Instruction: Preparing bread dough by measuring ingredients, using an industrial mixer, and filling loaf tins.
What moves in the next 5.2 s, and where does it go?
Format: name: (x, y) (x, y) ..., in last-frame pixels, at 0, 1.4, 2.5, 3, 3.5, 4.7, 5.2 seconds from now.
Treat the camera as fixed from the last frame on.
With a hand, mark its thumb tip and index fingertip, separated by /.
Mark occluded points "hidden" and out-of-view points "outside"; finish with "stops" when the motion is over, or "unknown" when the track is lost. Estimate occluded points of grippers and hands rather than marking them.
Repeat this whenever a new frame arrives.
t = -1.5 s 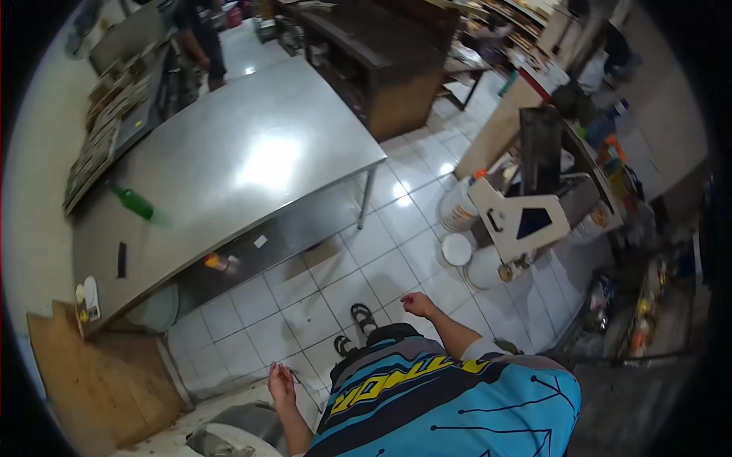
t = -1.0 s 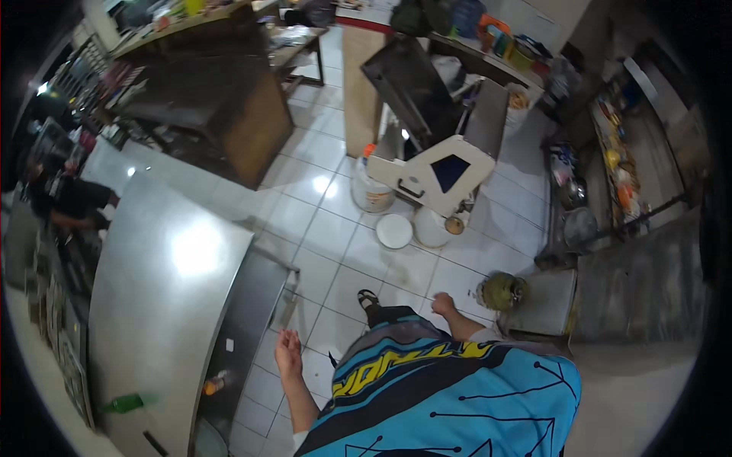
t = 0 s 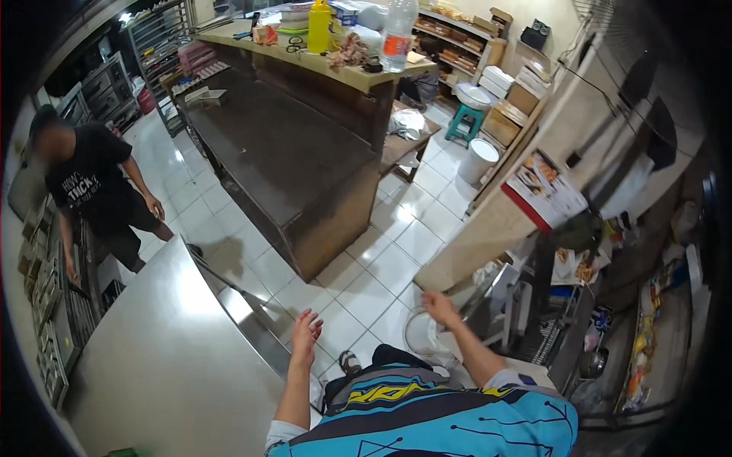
red and white checked cloth: (355, 53) (213, 101) (156, 155) (158, 132) (156, 126) (195, 84) (195, 84)
empty metal loaf tin: (213, 96) (213, 96) (213, 96) (213, 96) (229, 103) (223, 78) (223, 78)
left hand: (313, 318)/(311, 312) (180, 181)/(185, 177) (153, 164)/(158, 160) (155, 132)/(158, 130) (154, 123)/(158, 124) (204, 97)/(210, 97) (203, 98)/(205, 100)
right hand: (422, 299)/(418, 297) (224, 91)/(222, 83) (155, 154)/(154, 154) (202, 119)/(203, 122) (230, 116)/(232, 119) (206, 101)/(208, 104) (206, 103)/(208, 107)

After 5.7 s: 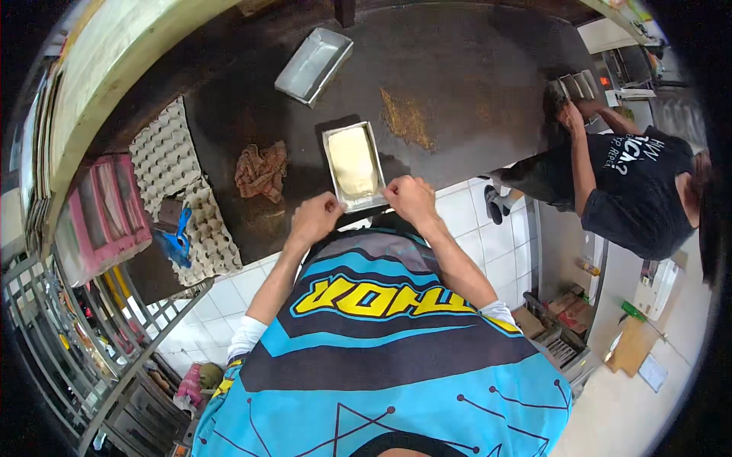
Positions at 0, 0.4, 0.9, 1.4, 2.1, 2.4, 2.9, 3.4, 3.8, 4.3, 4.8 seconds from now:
empty metal loaf tin: (313, 66) (313, 66) (313, 66) (313, 66) (313, 66) (313, 66) (313, 66) (315, 63) (410, 112) (450, 257) (457, 189)
metal loaf tin with dough: (355, 167) (358, 166) (361, 165) (362, 170) (368, 171) (365, 171) (362, 172) (363, 180) stops
left hand: (341, 205)/(329, 205) (331, 173)/(323, 161) (343, 178)/(337, 172) (345, 184)/(338, 181) (361, 182)/(356, 179) (351, 183)/(346, 182) (343, 185)/(338, 186) (317, 96)/(278, 68) (380, 167)/(318, 117) (434, 298)/(410, 277) (422, 341)/(418, 343)
right hand: (388, 189)/(395, 192) (360, 177)/(364, 175) (346, 191)/(356, 183) (355, 176)/(356, 175) (367, 163)/(370, 162) (360, 173)/(368, 172) (349, 180)/(355, 176) (419, 195)/(418, 194) (432, 222)/(437, 181) (465, 285)/(453, 266) (467, 200)/(468, 199)

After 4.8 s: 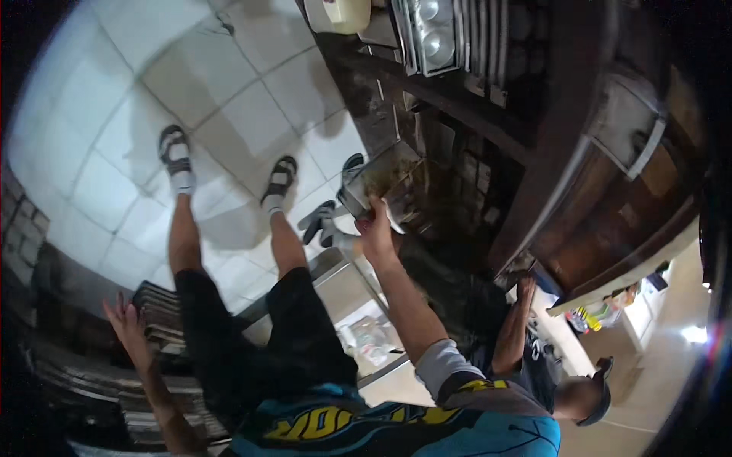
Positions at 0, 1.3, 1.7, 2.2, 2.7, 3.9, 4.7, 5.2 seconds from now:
empty metal loaf tin: (381, 179) (503, 129) (510, 126) (507, 123) (507, 123) hidden hidden hidden
empty grey loaf tin: hidden (447, 142) (447, 142) (447, 142) (419, 139) hidden hidden hidden
left hand: (119, 307)/(106, 296) (255, 215)/(253, 211) (251, 215)/(248, 212) (251, 215)/(249, 212) (230, 239)/(243, 211) (242, 200)/(244, 194) (234, 203)/(234, 194) (195, 210)/(186, 190)
right hand: (375, 202)/(366, 200) (507, 139)/(497, 139) (490, 136)/(490, 133) (478, 155)/(476, 149) (453, 151)/(445, 137) (501, 168)/(508, 156) (428, 115)/(436, 109) (259, 241)/(247, 240)

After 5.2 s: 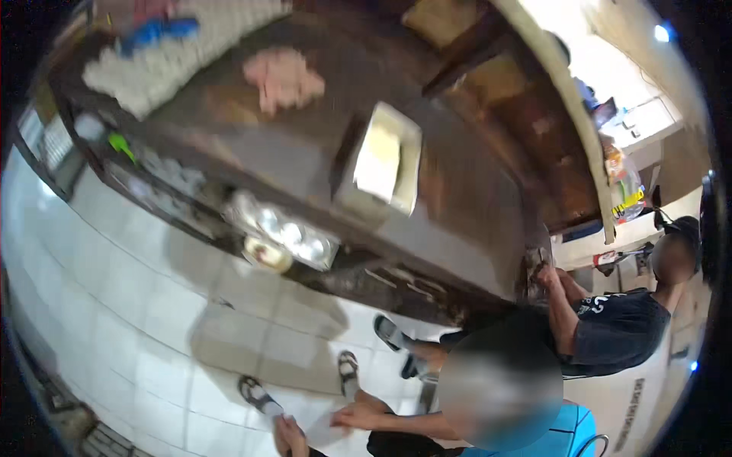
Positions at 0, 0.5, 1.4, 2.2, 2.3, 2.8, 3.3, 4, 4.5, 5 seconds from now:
red and white checked cloth: (282, 79) (282, 79) (283, 110) (288, 68) stops
metal loaf tin with dough: (382, 162) (382, 162) (382, 162) (382, 162) (382, 162) (382, 162) (382, 162) (382, 162) (382, 162) (363, 183)
left hand: (296, 421)/(282, 412) (149, 372)/(156, 366) (95, 149)/(103, 150) (163, 69)/(170, 77) (182, 59)/(188, 67) (340, 50)/(360, 70) (323, 19)/(335, 26) (326, 13)/(321, 18) outside (329, 194)/(316, 181)
right hand: (333, 416)/(329, 419) (422, 345)/(385, 334) (273, 117)/(275, 122) (290, 31)/(295, 44) (337, 11)/(339, 27) (430, 46)/(407, 37) (376, 15)/(362, 30) unknown

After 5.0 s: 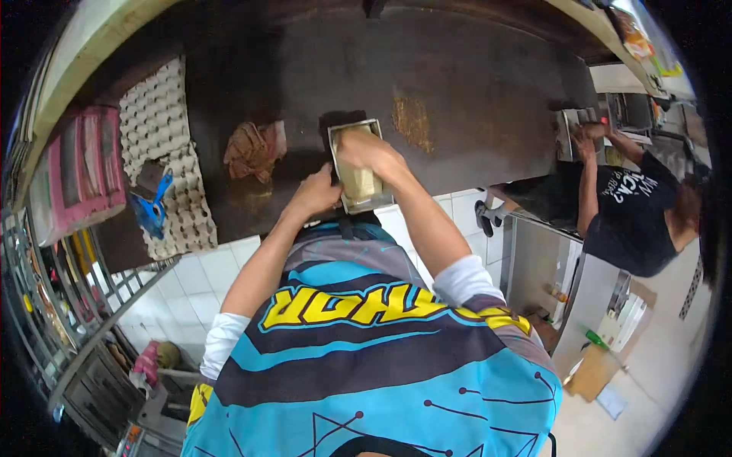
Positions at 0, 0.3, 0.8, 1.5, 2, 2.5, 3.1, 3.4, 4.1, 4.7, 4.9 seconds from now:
metal loaf tin with dough: (360, 167) (362, 165) (363, 145) (363, 146) (363, 146) (365, 148) (369, 150) (369, 152) (365, 152) (366, 156) (364, 148)
left hand: (343, 184)/(331, 166) (349, 179)/(336, 163) (346, 173)/(329, 147) (343, 176)/(326, 154) (343, 178)/(331, 157) unknown
right hand: (346, 155)/(349, 154) (343, 154)/(348, 152) (351, 155)/(354, 152) (355, 179)/(361, 176) (355, 181)/(363, 180) (348, 143)/(351, 141) (352, 141)/(353, 138) (348, 141)/(350, 139) (353, 154)/(354, 155) stops

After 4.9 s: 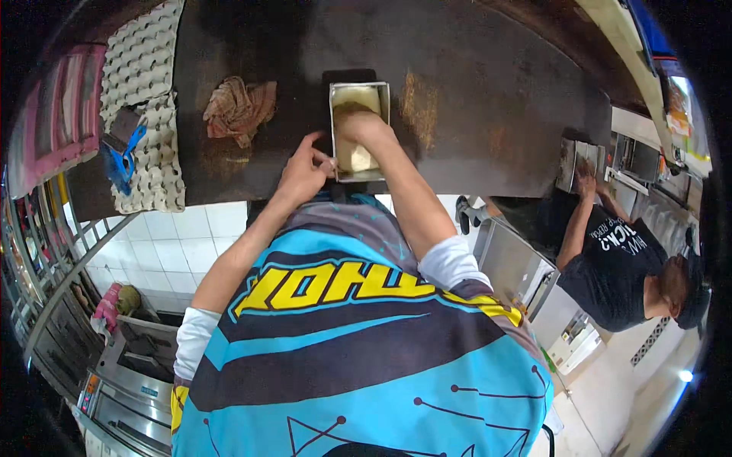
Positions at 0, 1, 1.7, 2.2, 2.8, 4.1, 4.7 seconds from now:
right hand: (346, 137)/(345, 135) (340, 166)/(344, 164) (345, 154)/(348, 151) (348, 116)/(348, 112) (346, 123)/(346, 115) (348, 165)/(354, 160) (351, 124)/(350, 117)

